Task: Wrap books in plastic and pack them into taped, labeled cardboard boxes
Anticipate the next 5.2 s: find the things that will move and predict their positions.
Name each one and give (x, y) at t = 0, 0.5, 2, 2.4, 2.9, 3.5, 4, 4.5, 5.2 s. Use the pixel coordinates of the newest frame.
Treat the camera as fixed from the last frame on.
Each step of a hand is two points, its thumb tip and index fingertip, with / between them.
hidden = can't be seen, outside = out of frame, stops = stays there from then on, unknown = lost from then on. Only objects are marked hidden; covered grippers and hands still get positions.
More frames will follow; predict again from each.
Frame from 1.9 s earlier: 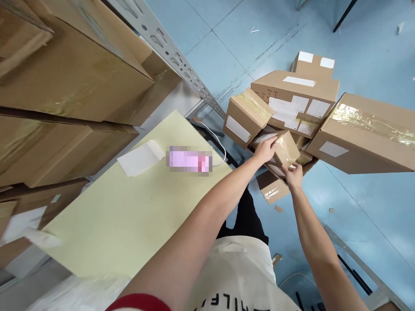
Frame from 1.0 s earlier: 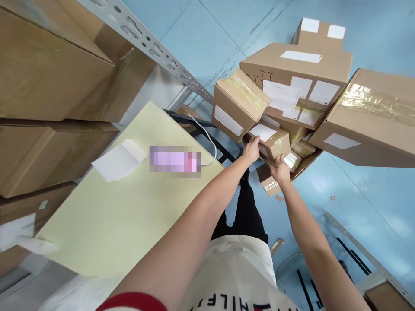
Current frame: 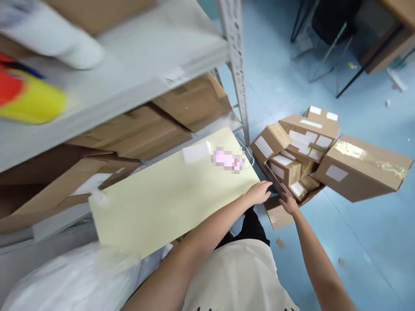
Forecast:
yellow book with blue spine: hidden outside outside outside outside outside outside outside (87, 285)
left hand: (269, 193)/(273, 184) (135, 295)/(136, 270) outside outside outside outside outside outside outside/(95, 298)
right hand: (280, 198)/(279, 194) (189, 232)/(193, 218) outside outside outside outside outside outside (77, 267)/(107, 233)

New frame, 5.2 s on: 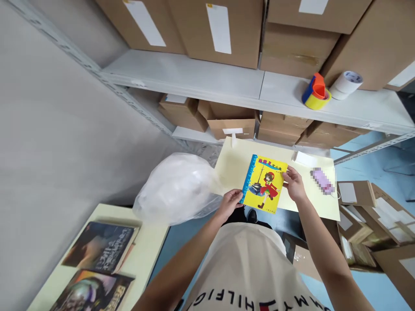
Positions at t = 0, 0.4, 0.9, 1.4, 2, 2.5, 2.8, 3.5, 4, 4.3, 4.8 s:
yellow book with blue spine: (264, 183) (267, 171) (278, 175) (284, 170) (287, 172) (288, 177) (285, 178) (283, 171) (273, 165) (268, 165) (249, 168)
left hand: (244, 193)/(244, 193) (252, 185)/(251, 183) (258, 179)/(256, 178) (260, 173)/(266, 178) (266, 173)/(263, 173) (269, 188)/(266, 184) (263, 186)/(262, 183) (267, 181)/(266, 175) (255, 166)/(257, 167) (251, 166)/(251, 162) (240, 179)/(239, 171)
right hand: (283, 171)/(282, 166) (287, 164)/(286, 163) (296, 166)/(293, 158) (300, 163)/(301, 160) (302, 166)/(299, 161) (307, 163)/(304, 162) (307, 167)/(303, 157) (291, 161)/(291, 159) (292, 165)/(289, 154) (276, 177)/(279, 162) (257, 174)/(260, 169)

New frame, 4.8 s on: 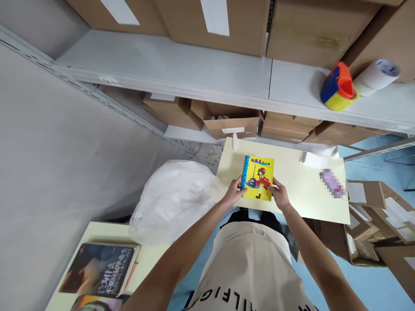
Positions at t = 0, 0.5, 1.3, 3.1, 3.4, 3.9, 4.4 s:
yellow book with blue spine: (257, 177) (252, 176) (234, 157) (240, 154) stops
orange and blue tape dispenser: (339, 87) (339, 87) hidden (331, 87) (339, 100) (305, 180) (303, 186)
left hand: (247, 189)/(245, 178) (241, 189)/(240, 180) (223, 171)/(221, 162) (332, 92)/(327, 86) (334, 112)/(324, 107) (304, 189)/(301, 178) (304, 197)/(299, 184)
right hand: (267, 185)/(268, 176) (257, 186)/(262, 179) (243, 172)/(244, 160) (337, 91)/(338, 86) (341, 120)/(350, 107) (312, 190)/(313, 181) (309, 195)/(311, 186)

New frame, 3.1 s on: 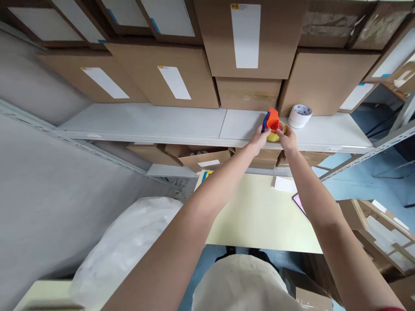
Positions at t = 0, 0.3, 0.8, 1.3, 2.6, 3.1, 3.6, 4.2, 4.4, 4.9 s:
orange and blue tape dispenser: (272, 124) (275, 135) (278, 207) (281, 214) (281, 211) (283, 216) stops
left hand: (270, 129)/(268, 125) (270, 145)/(264, 141) (275, 218)/(272, 206) (279, 227)/(275, 213) (241, 239)/(240, 232) (170, 304)/(173, 296) (138, 292)/(140, 285) (142, 273)/(141, 270) (143, 270)/(139, 268) (114, 280)/(120, 276)
right hand: (274, 128)/(278, 123) (277, 150)/(287, 138) (281, 219)/(285, 207) (284, 225)/(289, 213) (276, 220)/(277, 212) (195, 273)/(194, 268) (165, 270)/(165, 266) (149, 263)/(143, 266) (140, 258)/(135, 263) (134, 259)/(150, 240)

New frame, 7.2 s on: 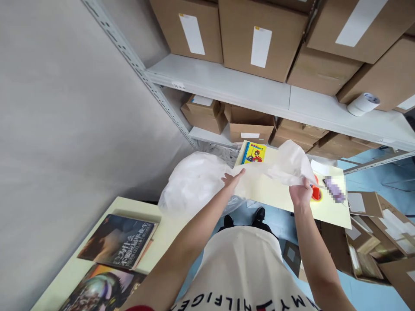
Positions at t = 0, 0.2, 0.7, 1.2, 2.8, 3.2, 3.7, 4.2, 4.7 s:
yellow book with blue spine: (254, 155) (254, 155) (254, 155) (254, 155) (257, 149) (271, 156) (292, 187) (289, 191) (288, 190)
translucent plastic wrapping sheet: (278, 168) (285, 171) (278, 169) (268, 181) (259, 180) stops
right hand: (305, 176)/(302, 172) (303, 178)/(303, 175) (298, 184)/(297, 184) (290, 199)/(295, 195) (261, 160)/(261, 157) (277, 168)/(278, 163) (297, 194)/(295, 194) (293, 200)/(293, 198) (292, 196)/(294, 195)

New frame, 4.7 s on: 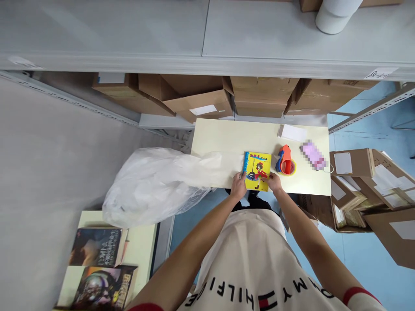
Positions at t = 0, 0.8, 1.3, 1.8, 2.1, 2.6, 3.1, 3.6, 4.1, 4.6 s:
yellow book with blue spine: (257, 171) (260, 167) (247, 169) (247, 168) (247, 172) (268, 168) (249, 165) (246, 167) (252, 164) (226, 160)
translucent plastic wrapping sheet: (214, 170) (222, 171) (217, 173) (217, 171) (218, 172) (232, 169) (223, 165) (226, 167) (230, 167) (220, 164)
left hand: (244, 184)/(246, 172) (261, 180)/(261, 171) (234, 170)/(233, 167) (243, 177)/(243, 169) (241, 175)/(239, 168) (265, 176)/(262, 167) (232, 169)/(234, 163) (236, 169)/(236, 166) (249, 172)/(248, 165) (217, 162)/(224, 163)
right hand: (261, 177)/(266, 174) (258, 182)/(260, 176) (245, 179)/(242, 174) (244, 185)/(241, 177) (255, 180)/(259, 173) (266, 175)/(273, 171) (236, 171)/(244, 165) (248, 175)/(255, 167) (253, 170)/(257, 164) (220, 171)/(230, 163)

